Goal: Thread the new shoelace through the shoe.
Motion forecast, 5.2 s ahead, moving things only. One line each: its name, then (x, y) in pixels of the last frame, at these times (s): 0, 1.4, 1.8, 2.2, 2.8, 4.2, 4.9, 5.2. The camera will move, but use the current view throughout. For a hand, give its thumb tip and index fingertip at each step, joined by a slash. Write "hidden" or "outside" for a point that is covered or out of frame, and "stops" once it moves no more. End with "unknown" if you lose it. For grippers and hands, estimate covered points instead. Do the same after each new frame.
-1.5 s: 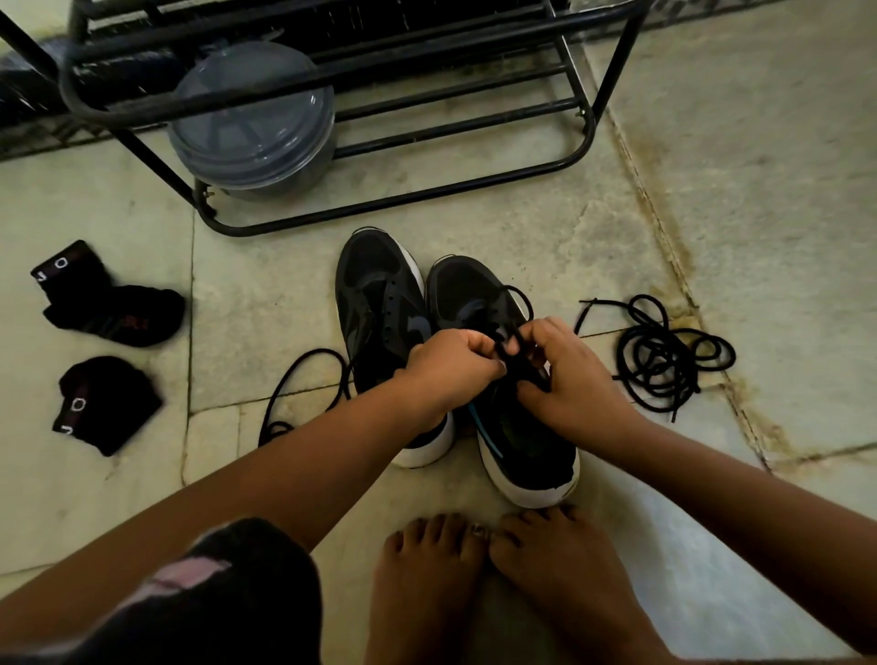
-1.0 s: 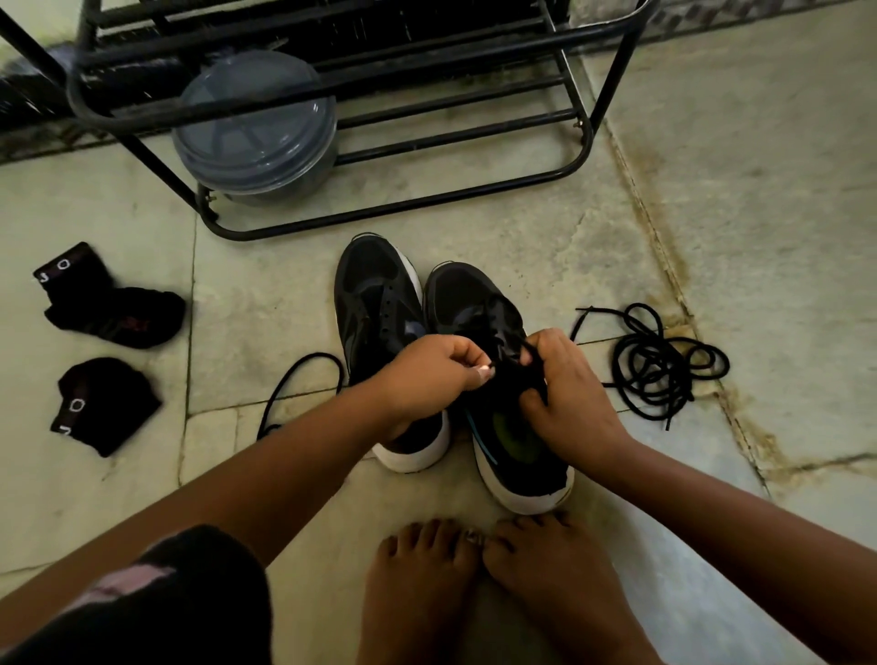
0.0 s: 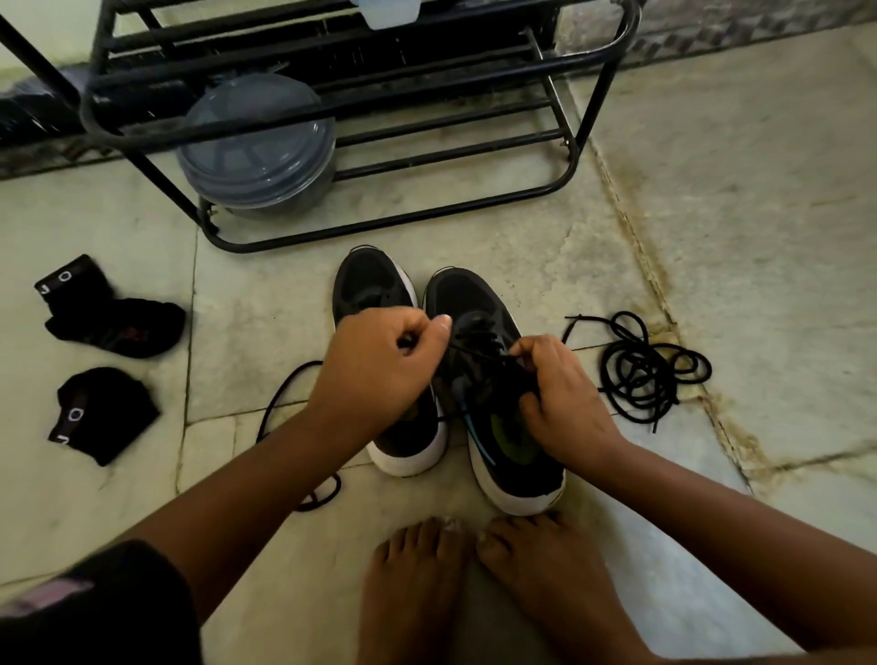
black sneaker lace: (469, 357) (498, 356) (486, 360) (490, 363) (497, 365) (485, 363) (473, 358) (475, 359)
left hand: (448, 306)/(431, 354) (489, 369)/(496, 371) (466, 369)/(475, 372) (482, 371)/(490, 372) (484, 368)/(494, 367) (471, 372)/(481, 366) (443, 307)/(446, 345) (458, 383)/(450, 369)
right hand: (529, 388)/(509, 353) (509, 380)/(508, 358) (512, 383)/(507, 360) (511, 384)/(504, 360) (510, 404)/(507, 405) (483, 383)/(484, 379) (501, 386)/(512, 395) (492, 370)/(505, 381)

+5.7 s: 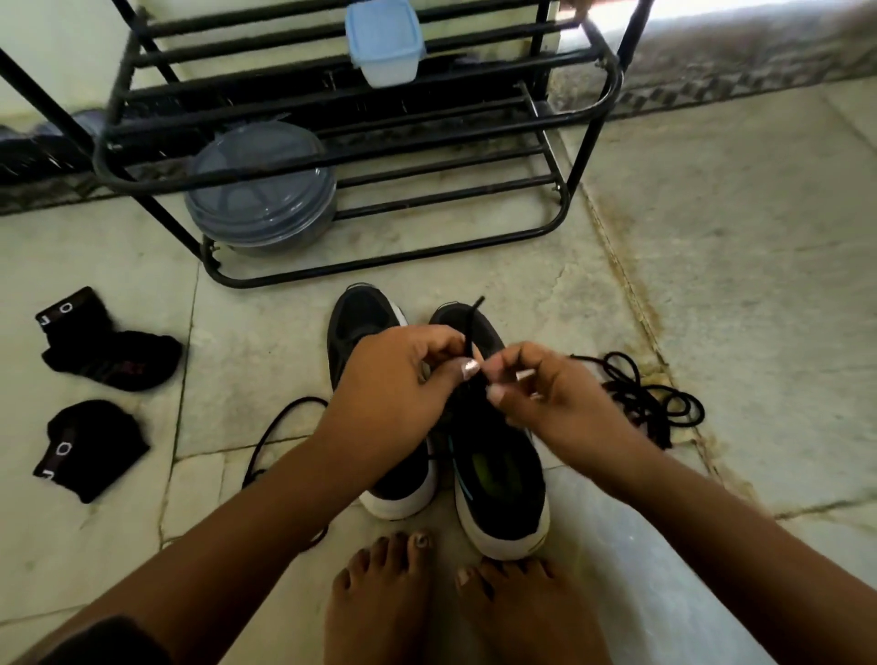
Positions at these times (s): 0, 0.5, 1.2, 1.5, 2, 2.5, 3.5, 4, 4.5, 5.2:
black sneaker with white sole: (489, 432) (474, 423) stops
black sneaker lace: (474, 367) (462, 331) (463, 405) (500, 372) (484, 381) stops
left hand: (472, 356)/(487, 361) (439, 255)/(461, 241) (442, 410)/(450, 366) (478, 359)/(493, 390) (425, 317)/(440, 314) (498, 380)/(505, 389) (500, 419)/(503, 436) (505, 424)/(495, 383) (484, 410)/(484, 390) (488, 412)/(490, 384)
right hand: (485, 387)/(479, 377) (475, 412)/(470, 380) (477, 410)/(536, 457) (526, 369)/(528, 370) (541, 413)/(535, 432) (498, 411)/(496, 425) (494, 388)/(493, 394) (492, 383)/(494, 392) (494, 394)/(499, 402) (488, 390)/(498, 401)

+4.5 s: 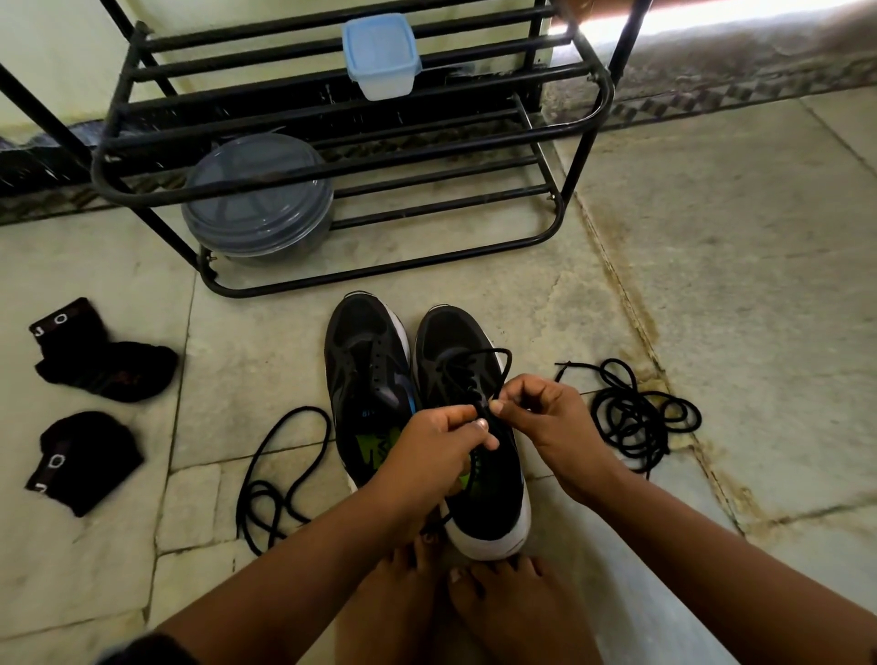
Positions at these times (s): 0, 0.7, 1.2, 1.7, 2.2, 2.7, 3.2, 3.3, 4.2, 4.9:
black sneaker with white sole: (474, 432) (473, 432) (474, 432) (470, 436) (457, 441) (462, 440) stops
black sneaker lace: (482, 389) (479, 389) (479, 393) (450, 392) (440, 401) (461, 409) (462, 416) (463, 417) (466, 425) (451, 401)
left hand: (482, 420)/(482, 401) (486, 423)/(487, 395) (481, 414)/(491, 414) (386, 352)/(402, 358) (403, 537)/(408, 531) (451, 413)/(452, 402) (429, 413)/(441, 416) (432, 406)/(447, 414) (472, 448)/(465, 433) (366, 377)/(373, 333)
right hand: (491, 405)/(496, 412) (486, 401)/(496, 412) (489, 439)/(486, 404) (504, 439)/(485, 393) (496, 446)/(486, 432) (465, 452)/(464, 445) (482, 433)/(482, 448) (488, 437)/(482, 454) (459, 436)/(471, 434) (469, 422)/(473, 431)

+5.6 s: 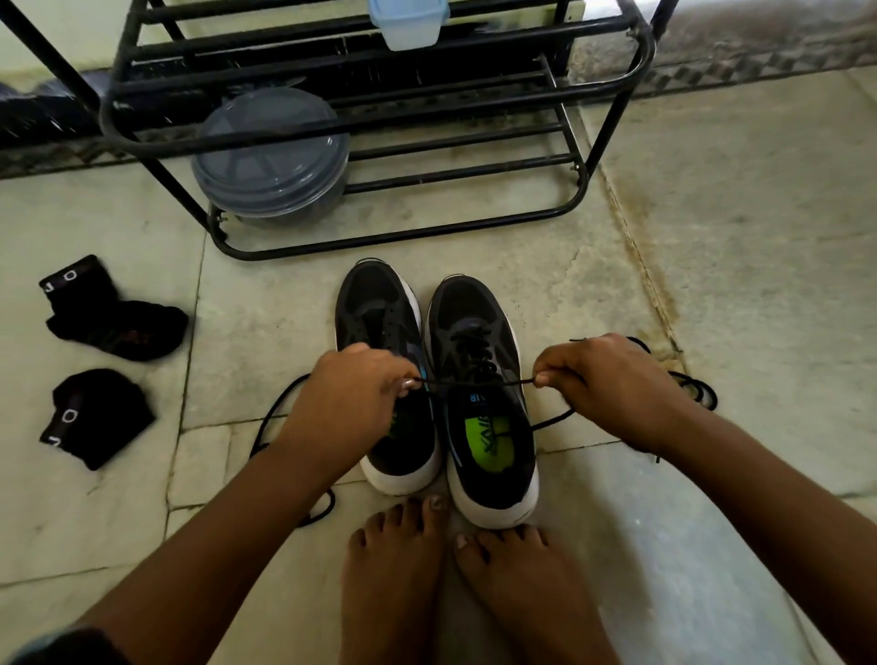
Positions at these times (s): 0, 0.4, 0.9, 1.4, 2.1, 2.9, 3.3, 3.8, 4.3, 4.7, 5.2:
black sneaker lace: (476, 383) (478, 385) (479, 383) (489, 367) (491, 360) (492, 383) (492, 376) (498, 385) (500, 373) (503, 371) (506, 378)
left hand: (394, 381)/(414, 387) (390, 389)/(404, 397) (397, 379)/(414, 386) (423, 327)/(451, 350) (463, 371)/(492, 367) (483, 387)/(479, 377) (465, 366)/(473, 362) (457, 366)/(471, 370) (478, 354)/(495, 376) (493, 378)/(518, 367) (506, 388)/(491, 367)
right hand: (533, 366)/(527, 377) (543, 375)/(539, 390) (551, 367)/(548, 389) (552, 306)/(543, 329) (506, 351)/(481, 351) (494, 387)/(476, 379) (518, 371)/(510, 370) (528, 378)/(539, 392) (528, 343)/(513, 362) (509, 367)/(493, 354) (510, 375)/(491, 370)

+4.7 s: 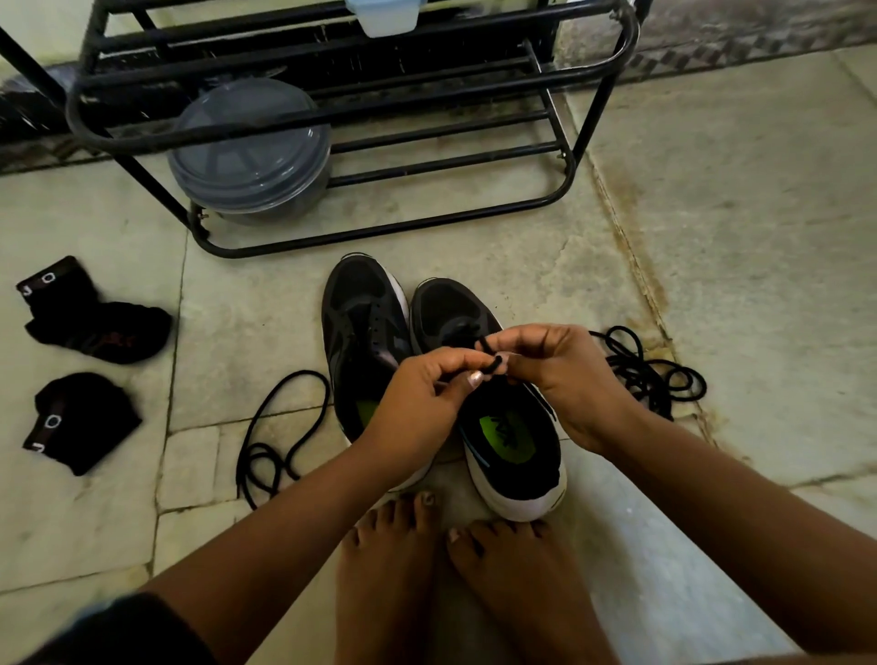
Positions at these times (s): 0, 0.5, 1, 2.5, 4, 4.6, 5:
black sneaker lace: (491, 365) (494, 372) (488, 371) (486, 363) (487, 364) (484, 378) (494, 384)
left hand: (480, 372)/(505, 360) (495, 382)/(480, 360) (485, 376)/(477, 372) (463, 349)/(487, 347) (476, 361)/(488, 360) (428, 361)/(426, 362) (476, 403)/(459, 379)
right hand: (496, 360)/(480, 348) (498, 368)/(479, 363) (492, 369)/(486, 367) (490, 365)/(504, 363) (490, 366)/(502, 365) (532, 380)/(546, 395) (524, 410)/(538, 398)

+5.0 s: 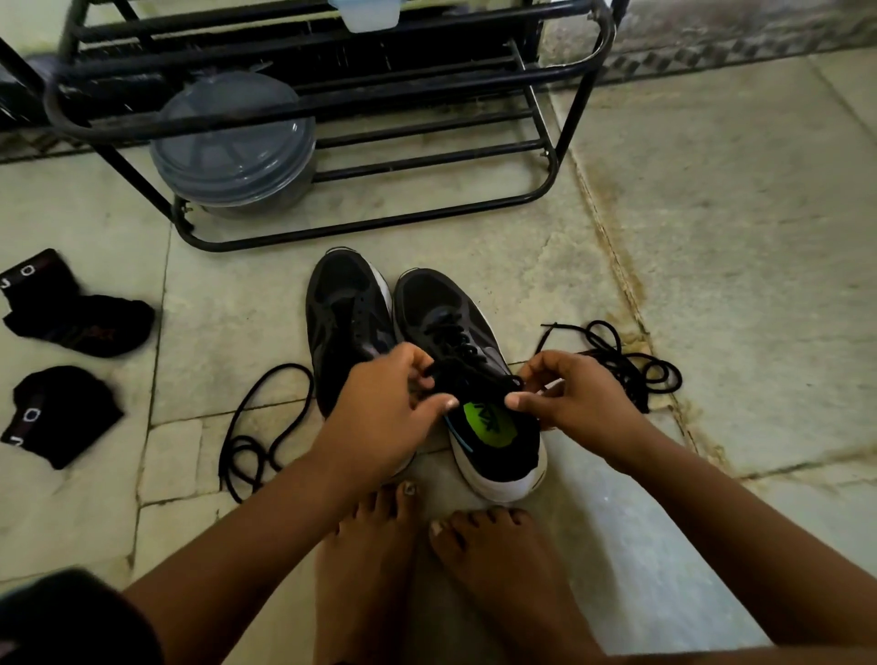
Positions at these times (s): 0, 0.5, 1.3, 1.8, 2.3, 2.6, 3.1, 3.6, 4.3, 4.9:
black sneaker with white sole: (471, 385) (491, 368) (490, 357) stops
black sneaker lace: (474, 376) (495, 359) (484, 342) stops
loose black shoelace: (260, 436) (260, 436) (238, 454) (246, 457) (147, 433) (29, 386) hidden hidden hidden (116, 50)
left hand: (455, 394)/(439, 370) (487, 378)/(472, 348) (230, 477)/(207, 461) (224, 456)/(225, 465) (186, 401)/(182, 392) (101, 342)/(103, 314) unknown
right hand: (503, 400)/(517, 389) (537, 383)/(542, 380) (239, 494)/(273, 462) (258, 471)/(262, 456) (171, 376)/(207, 393) (123, 303)/(113, 294) unknown

